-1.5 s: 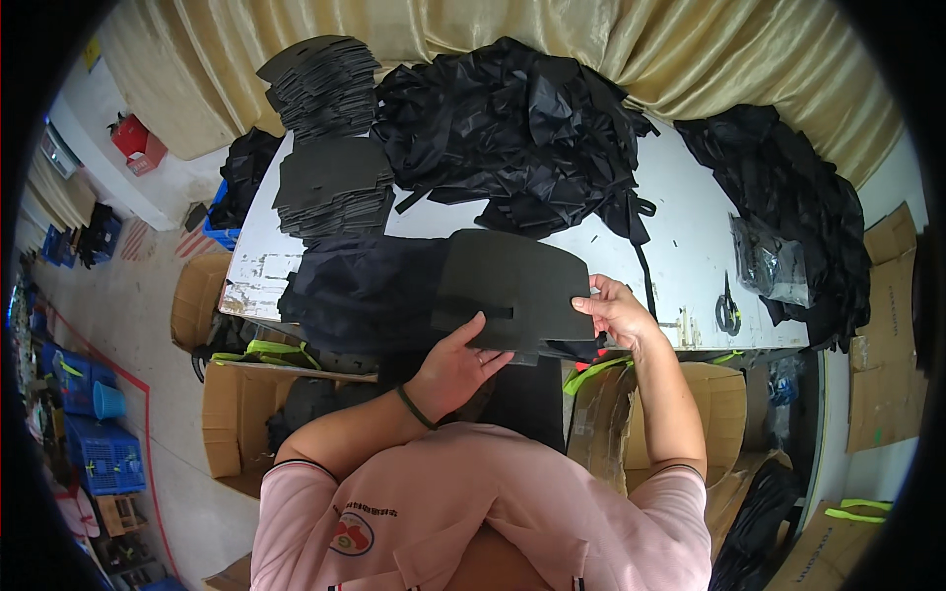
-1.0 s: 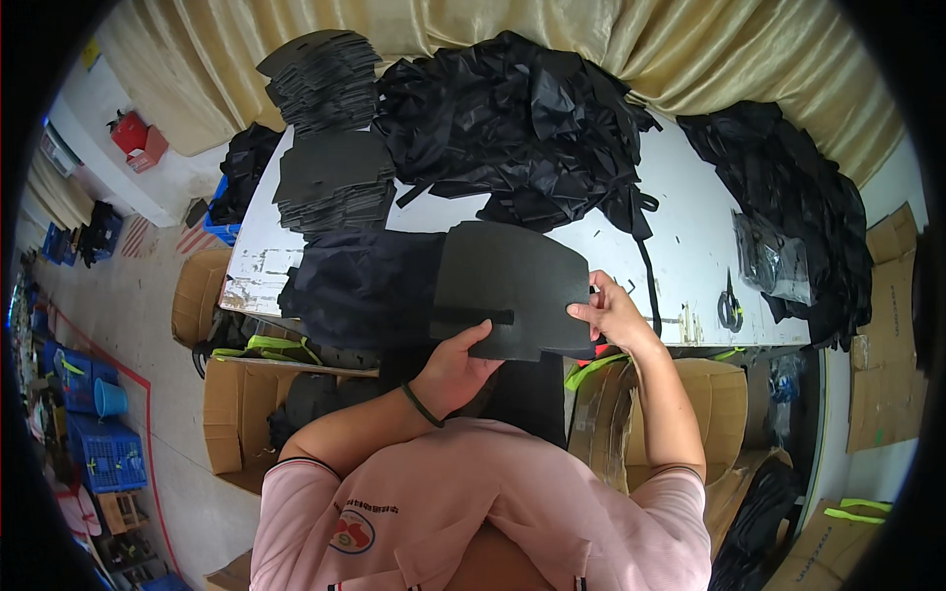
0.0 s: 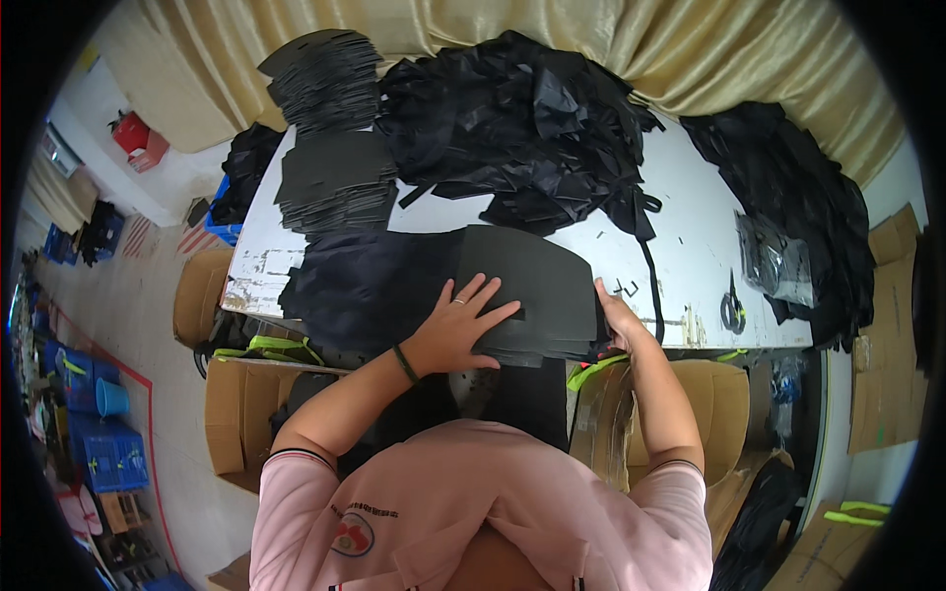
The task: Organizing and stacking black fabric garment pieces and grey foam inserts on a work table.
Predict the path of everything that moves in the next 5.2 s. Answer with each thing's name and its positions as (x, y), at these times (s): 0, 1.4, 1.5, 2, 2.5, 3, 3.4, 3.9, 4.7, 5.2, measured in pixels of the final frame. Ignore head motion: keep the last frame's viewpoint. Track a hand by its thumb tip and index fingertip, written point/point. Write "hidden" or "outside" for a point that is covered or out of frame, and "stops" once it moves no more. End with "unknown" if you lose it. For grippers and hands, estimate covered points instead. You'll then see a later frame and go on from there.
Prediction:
stack of black fabric pieces with grey foam inserts: (440, 293) (430, 341) (430, 348) (272, 401) (275, 446) (307, 435) (317, 410) stops
grey foam insert: (528, 291) (589, 322) (592, 323) (387, 326) (356, 423) (369, 415) (369, 415) hidden hidden hidden
black fabric piece with strap: hidden hidden hidden hidden hidden hidden hidden (544, 214) (490, 261) (406, 296)
left hand: (496, 366)/(519, 307) (376, 324)/(394, 311) (377, 329)/(390, 320) (257, 408)/(262, 398) (301, 459)/(299, 464) (284, 458)/(300, 465) (320, 431)/(327, 428) (281, 433)/(284, 424) (459, 266)/(462, 252) (353, 283)/(355, 276)
right hand: (598, 281)/(586, 307) (620, 351)/(631, 323) (621, 356)/(638, 317) (370, 354)/(383, 274) (330, 421)/(319, 373) (298, 403)/(296, 385) (369, 412)/(368, 401) (554, 204)/(561, 192) (452, 376)/(446, 368) (426, 325)/(416, 302)

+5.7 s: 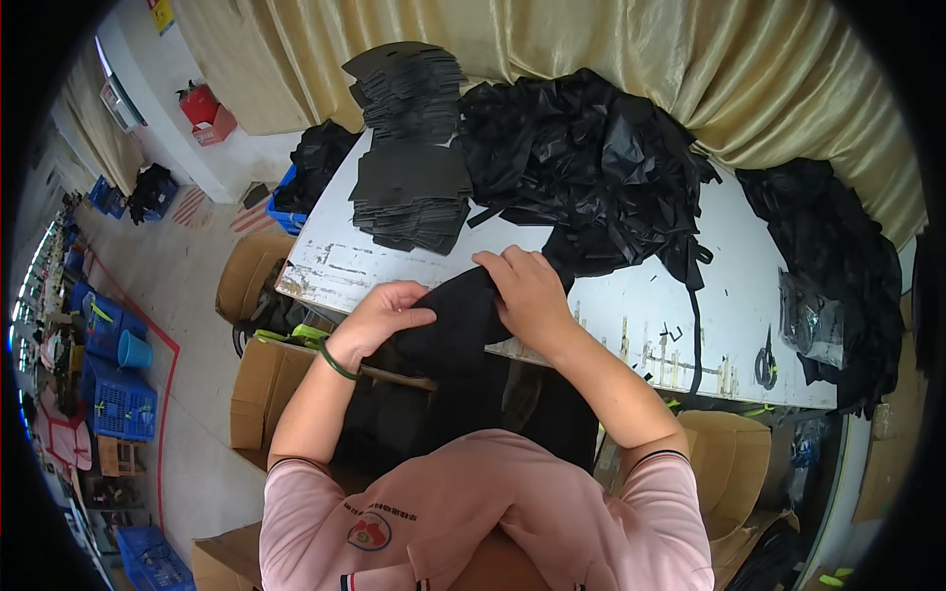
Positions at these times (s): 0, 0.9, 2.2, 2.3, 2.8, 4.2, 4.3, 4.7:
black fabric piece with strap: (461, 313) (416, 228) (537, 307) (534, 308) (531, 315) (535, 310) (536, 311) (543, 313)
grey foam insert: (411, 171) (411, 171) (411, 171) (411, 171) (411, 171) (415, 167) (416, 164) (500, 177)
left hand: (431, 310)/(440, 299) (481, 241)/(439, 219) (410, 311)/(427, 288) (403, 312)/(412, 296) (389, 295)/(394, 289) (394, 212)/(391, 187) (390, 200)/(391, 179) (464, 234)/(468, 213)
right hand: (500, 292)/(479, 261) (360, 149)/(360, 142) (639, 357)/(637, 367) (650, 357)/(662, 355) (571, 402)/(571, 358) (523, 262)/(516, 261) (523, 257)/(516, 257) (494, 234)/(494, 236)

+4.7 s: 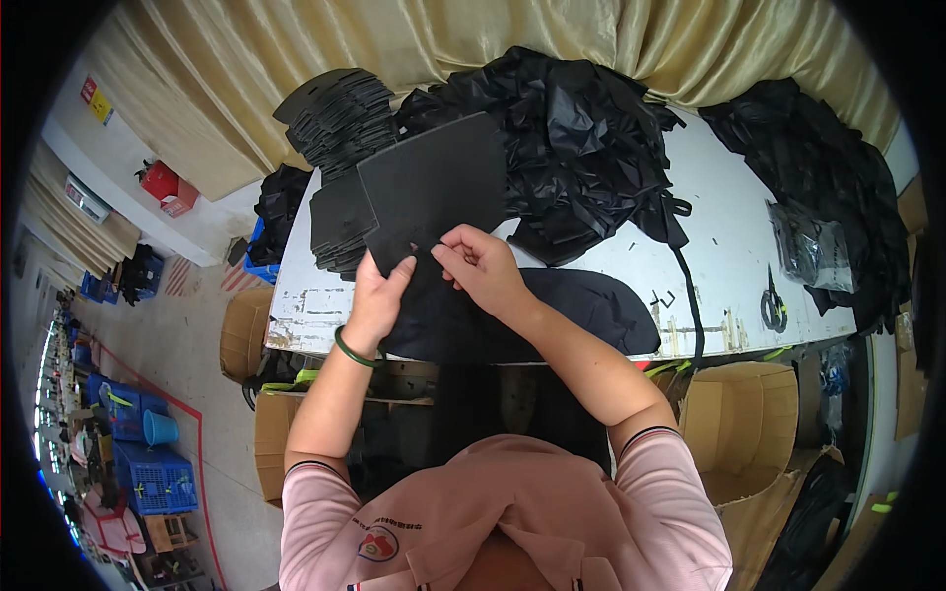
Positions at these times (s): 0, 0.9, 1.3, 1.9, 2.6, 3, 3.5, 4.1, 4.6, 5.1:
black fabric piece with strap: (510, 319) (505, 348) (493, 320) stops
grey foam insert: (433, 192) (505, 257) (575, 322) (573, 324) (565, 323) (579, 319) (590, 326) stops
black fabric piece with strap: hidden hidden hidden hidden hidden (554, 240) (570, 234) (541, 252) (523, 283) (524, 219)
left hand: (412, 259)/(410, 237) (439, 326)/(438, 252) (319, 314)/(313, 301) (538, 361)/(559, 365) (541, 353)/(555, 350) (560, 394)/(575, 357) (553, 396)/(573, 353) (508, 284)/(509, 264) (472, 276)/(495, 258) (536, 312)/(541, 262)
right hand: (439, 253)/(440, 255) (561, 272)/(552, 250) (614, 329)/(620, 323) (617, 331)/(618, 324) (610, 333)/(621, 318) (617, 317)/(632, 306) (629, 196)/(629, 191) (506, 338)/(522, 308) (508, 330)/(509, 297) (484, 156)/(514, 157)

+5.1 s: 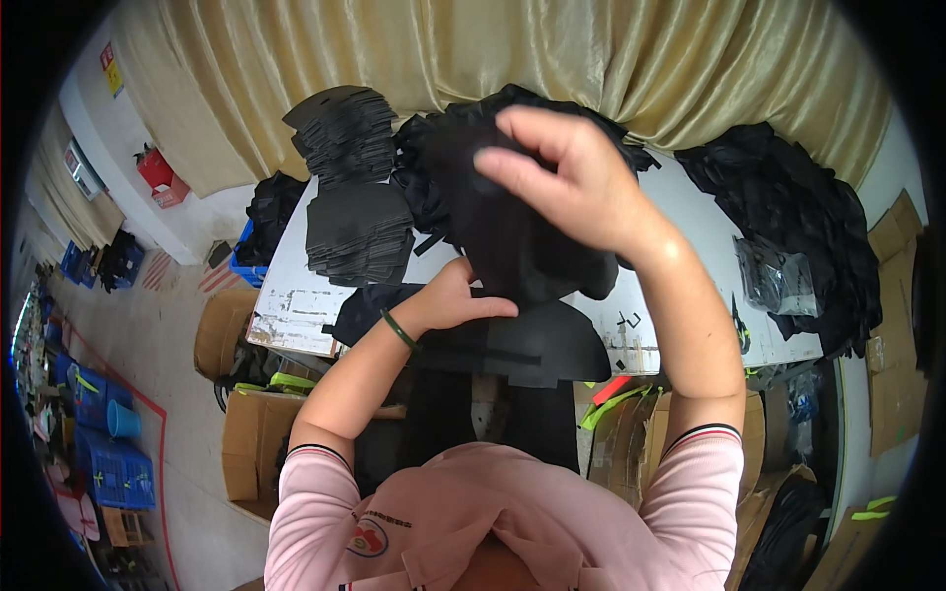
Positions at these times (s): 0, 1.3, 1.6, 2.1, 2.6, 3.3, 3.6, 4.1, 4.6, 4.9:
black fabric piece with strap: (510, 229) (475, 331) (470, 330) (464, 331) (469, 331) (486, 335) (483, 358) (426, 341) (458, 328) (458, 328)
grey foam insert: (355, 213) (355, 213) (355, 213) (355, 213) (356, 217) (458, 261) (491, 284) (503, 309) (541, 339) (542, 329)
left hand: (515, 312)/(521, 270) (355, 357)/(361, 332) (425, 359)/(435, 331) (354, 259)/(343, 232) (350, 258)/(350, 230) (424, 306)/(434, 285) (416, 316)/(451, 291) (335, 297)/(333, 283) (319, 328)/(319, 325) (503, 375)/(525, 388)
right hand: (491, 165)/(512, 169) (566, 366)/(555, 344) (488, 330)/(481, 308) (442, 331)/(441, 340) (439, 336)/(441, 340) (439, 303)/(440, 304) (476, 316)/(463, 290) (544, 331)/(546, 317) (577, 350)/(584, 334) (580, 338)/(583, 326)

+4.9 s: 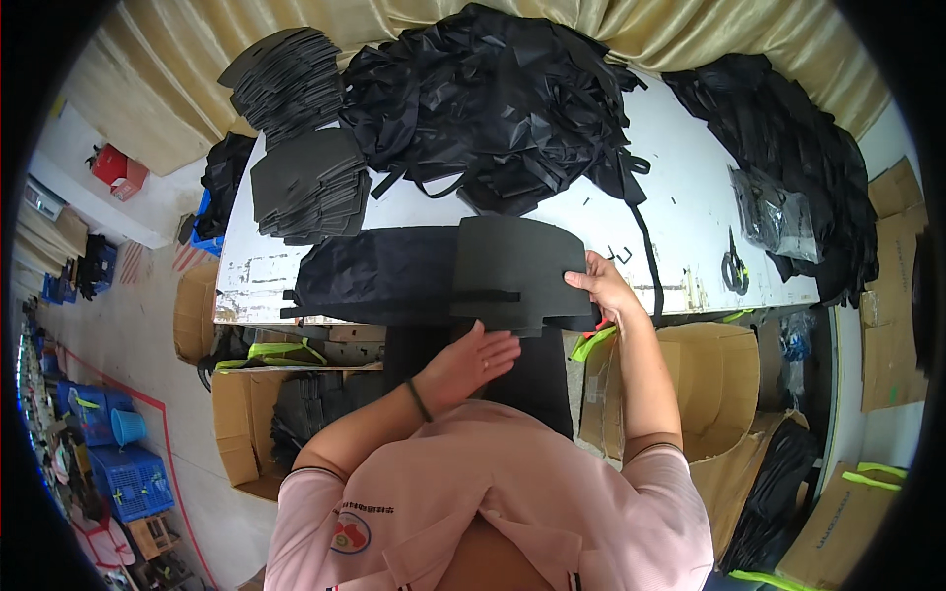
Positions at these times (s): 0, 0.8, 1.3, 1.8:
grey foam insert: (520, 273) (521, 274) (542, 271) (542, 271)
black fabric piece with strap: (503, 189) (503, 189) (503, 189) (446, 180)
left hand: (481, 325)/(507, 336) (495, 314)/(510, 317) (498, 358)/(523, 312) (421, 241)/(432, 222)
right hand: (565, 277)/(568, 262) (559, 288)/(573, 267) (542, 207)/(548, 187) (443, 260)/(439, 232)

